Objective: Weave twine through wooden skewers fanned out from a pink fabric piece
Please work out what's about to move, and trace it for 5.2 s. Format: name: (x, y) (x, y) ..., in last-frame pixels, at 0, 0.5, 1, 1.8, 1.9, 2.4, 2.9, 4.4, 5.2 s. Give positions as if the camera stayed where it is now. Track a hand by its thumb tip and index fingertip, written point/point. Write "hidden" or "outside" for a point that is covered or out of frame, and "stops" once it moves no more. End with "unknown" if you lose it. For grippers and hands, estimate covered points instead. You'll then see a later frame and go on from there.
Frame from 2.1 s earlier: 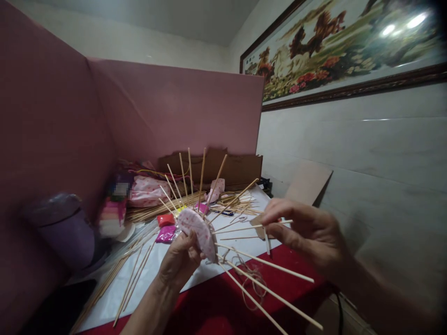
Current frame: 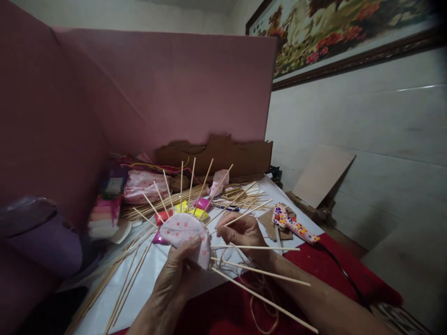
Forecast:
pink fabric piece with fanned skewers: (186, 235) (186, 236) (190, 237) (191, 237) (191, 237) (191, 235) (191, 234) (173, 228) (180, 232)
left hand: (200, 239)/(195, 224) (200, 240)/(198, 226) (200, 242)/(197, 225) (198, 241)/(198, 226) (199, 241)/(198, 226) (198, 240)/(198, 223) (198, 239)/(196, 224) (180, 231)/(177, 216) (187, 235)/(185, 222)
right hand: (220, 230)/(218, 233) (221, 235)/(216, 235) (227, 234)/(219, 230) (227, 229)/(222, 232) (226, 229)/(223, 234) (224, 231)/(219, 231) (223, 231)/(219, 232) (238, 218)/(234, 220) (245, 204)/(246, 203)

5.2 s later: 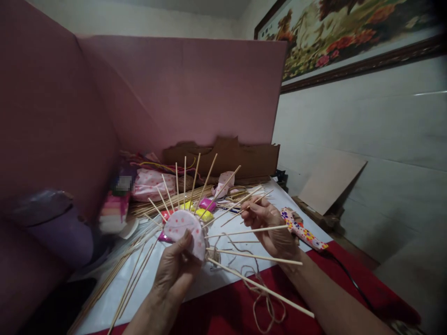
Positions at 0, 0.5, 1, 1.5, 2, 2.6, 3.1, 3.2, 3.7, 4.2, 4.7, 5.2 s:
pink fabric piece with fanned skewers: (185, 231) (190, 234) (191, 234) (192, 234) (194, 234) (194, 234) (193, 234) (193, 234) (192, 234) (185, 228) (185, 229) (191, 232)
single wooden skewer: (244, 208) (242, 214) (242, 217) (248, 214) (245, 217) (252, 216) (252, 214) (253, 213) (251, 215) (250, 216) hidden hidden
left hand: (193, 234)/(190, 221) (197, 237)/(197, 227) (197, 237)/(198, 226) (197, 238)/(198, 225) (199, 236)/(200, 228) (199, 236)/(199, 226) (198, 236)/(201, 221) (198, 236)/(201, 220) (197, 235)/(199, 221) (194, 233)/(189, 218) (194, 233)/(190, 222) (201, 236)/(197, 226)
right hand: (251, 205)/(252, 205) (247, 210)/(247, 212) (247, 213)/(248, 212) (252, 210)/(255, 210) (249, 212)/(251, 213) (253, 217)/(254, 214) (253, 215)/(253, 212) (255, 214)/(255, 212) (250, 215)/(250, 213) (247, 203)/(255, 200) (240, 209)/(236, 204) (254, 218)/(248, 217)

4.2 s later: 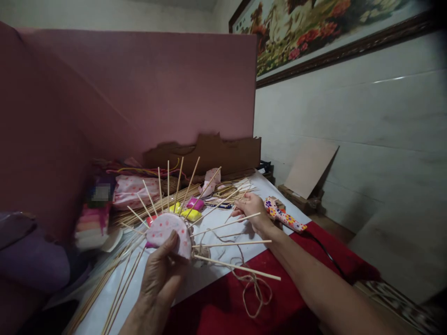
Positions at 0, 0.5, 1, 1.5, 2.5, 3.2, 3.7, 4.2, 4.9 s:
pink fabric piece with fanned skewers: (170, 233) (170, 234) (177, 236) (174, 236) (170, 234) (169, 235) (168, 236) (153, 234) (149, 235)
left hand: (179, 236)/(173, 222) (179, 236)/(175, 225) (187, 237)/(183, 228) (188, 239)/(182, 229) (185, 237)/(179, 226) (185, 237)/(177, 227) (184, 237)/(176, 227) (170, 231)/(160, 226) (166, 230)/(156, 227)
right hand: (232, 199)/(240, 195) (224, 205)/(220, 202) (233, 213)/(228, 213) (232, 217)/(225, 214) (225, 220)/(222, 213) (228, 212)/(226, 212) (225, 211)/(223, 211) (225, 209)/(219, 214) (225, 213)/(225, 209)

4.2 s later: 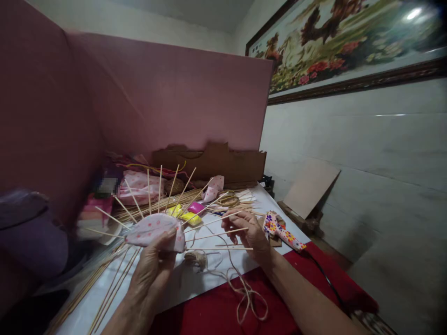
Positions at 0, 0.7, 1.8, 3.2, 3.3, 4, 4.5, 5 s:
pink fabric piece with fanned skewers: (156, 231) (152, 231) (152, 232) (192, 247) (193, 246) (175, 236) (173, 235) (165, 233)
left hand: (172, 230)/(164, 224) (169, 229)/(160, 224) (170, 230)/(163, 225) (210, 257)/(207, 241) (209, 257)/(206, 240) (194, 242)/(189, 233) (190, 239)/(184, 229) (183, 235)/(178, 228)
right hand: (230, 216)/(224, 219) (229, 220)/(229, 216) (253, 234)/(247, 243) (265, 190)/(240, 193) (265, 190)/(242, 193) (252, 198)/(237, 208) (237, 209)/(230, 213) (237, 219)/(231, 212)

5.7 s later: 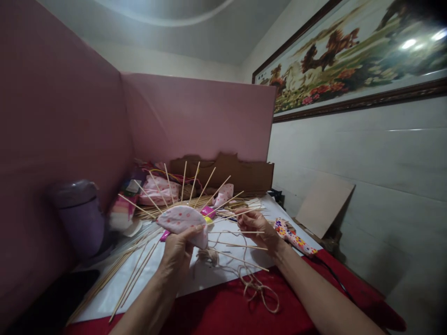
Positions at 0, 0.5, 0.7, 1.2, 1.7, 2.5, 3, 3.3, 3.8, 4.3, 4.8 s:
pink fabric piece with fanned skewers: (183, 222) (184, 223) (181, 222) (181, 222) (182, 222) (191, 226) (194, 229) (199, 231) (203, 234) (207, 238) (207, 237)
jute twine: (247, 274) (244, 276) (242, 276) (242, 275) (245, 275) (257, 282) (252, 271) (250, 261) (253, 265) stops
left hand: (200, 226)/(194, 223) (203, 228)/(198, 224) (201, 225)/(196, 222) (200, 225)/(194, 222) (196, 225)/(189, 219) (199, 234)/(198, 217) (204, 237)/(203, 217) (210, 239)/(209, 222) (214, 242)/(213, 228) (213, 243)/(216, 231) (214, 241)/(218, 233)
right hand: (242, 216)/(237, 213) (242, 213)/(239, 214) (242, 213)/(239, 216) (240, 215)/(236, 218) (239, 214)/(236, 218) (236, 222)/(231, 229) (230, 236)/(224, 234) (233, 241)/(223, 235) (232, 240)/(224, 243) (235, 241)/(232, 251) (234, 240)/(232, 251)

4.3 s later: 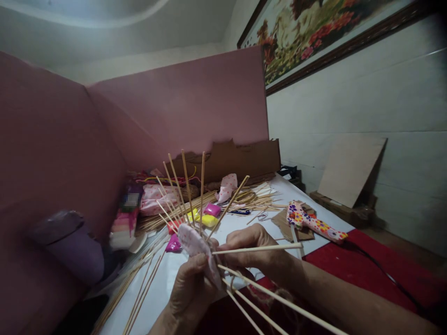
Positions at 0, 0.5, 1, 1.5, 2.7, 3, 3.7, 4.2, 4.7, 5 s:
pink fabric piece with fanned skewers: (200, 251) (200, 250) (199, 249) (199, 249) (199, 249) (199, 249) (198, 248) (198, 245) (198, 239) (188, 235)
jute twine: (253, 286) (253, 286) (254, 287) (255, 287) (255, 287) (255, 287) (258, 284) (263, 281) (273, 277) (273, 282)
left hand: (207, 257)/(211, 240) (209, 254)/(214, 242) (209, 254)/(210, 245) (210, 254)/(209, 246) (209, 254)/(208, 245) (209, 255)/(207, 246) (211, 253)/(209, 247) (211, 248)/(210, 236) (211, 241)/(207, 231) (202, 236)/(195, 229)
right hand: (225, 257)/(226, 270) (226, 255)/(227, 269) (226, 255)/(230, 269) (226, 257)/(232, 270) (226, 259)/(234, 269) (227, 258)/(234, 269) (227, 257)/(228, 269) (226, 255)/(225, 263) (226, 241)/(217, 244) (225, 239)/(216, 237)

